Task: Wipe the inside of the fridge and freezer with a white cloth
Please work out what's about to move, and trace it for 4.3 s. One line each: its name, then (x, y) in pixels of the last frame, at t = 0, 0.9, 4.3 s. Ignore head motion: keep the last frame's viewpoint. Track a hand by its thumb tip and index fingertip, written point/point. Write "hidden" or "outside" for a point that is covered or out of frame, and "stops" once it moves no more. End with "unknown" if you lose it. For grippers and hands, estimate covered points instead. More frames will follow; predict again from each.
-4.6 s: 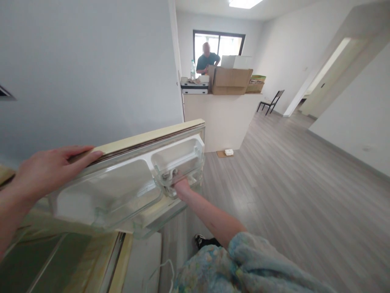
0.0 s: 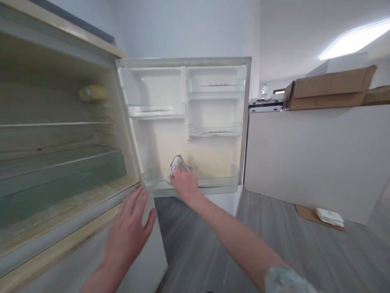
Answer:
white cloth: (180, 167) (172, 132) (219, 157)
left hand: (151, 209)/(148, 193) (170, 190)/(170, 179) (178, 186)/(171, 177)
right hand: (174, 175)/(176, 175) (173, 128)/(173, 131) (227, 160)/(224, 161)

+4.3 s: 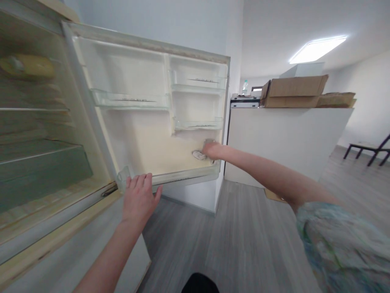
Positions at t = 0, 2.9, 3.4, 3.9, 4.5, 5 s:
white cloth: (204, 151) (241, 208) outside outside outside outside
large fridge door with clear shelves: (161, 114) (184, 124) (150, 136) hidden outside outside
small white freezer door: (79, 260) (79, 260) (79, 260) (79, 260) (79, 260) outside
right hand: (211, 154)/(208, 156) (229, 160)/(239, 168) (217, 250)/(220, 213) outside outside outside

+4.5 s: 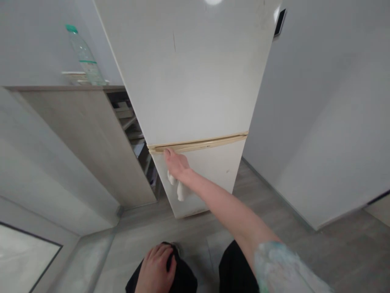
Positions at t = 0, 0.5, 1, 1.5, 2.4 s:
white cloth: (178, 186) (168, 187) (168, 182) (201, 244) outside
small white freezer door: (201, 175) (202, 172) (200, 175) (206, 199) (302, 243)
left hand: (171, 255)/(175, 251) (159, 274)/(164, 268) (147, 285)/(150, 276) (139, 291)/(142, 281) (174, 269)/(172, 259)
right hand: (168, 158)/(165, 155) (162, 156)/(160, 155) (159, 159)/(161, 160) (193, 213)/(188, 209) outside

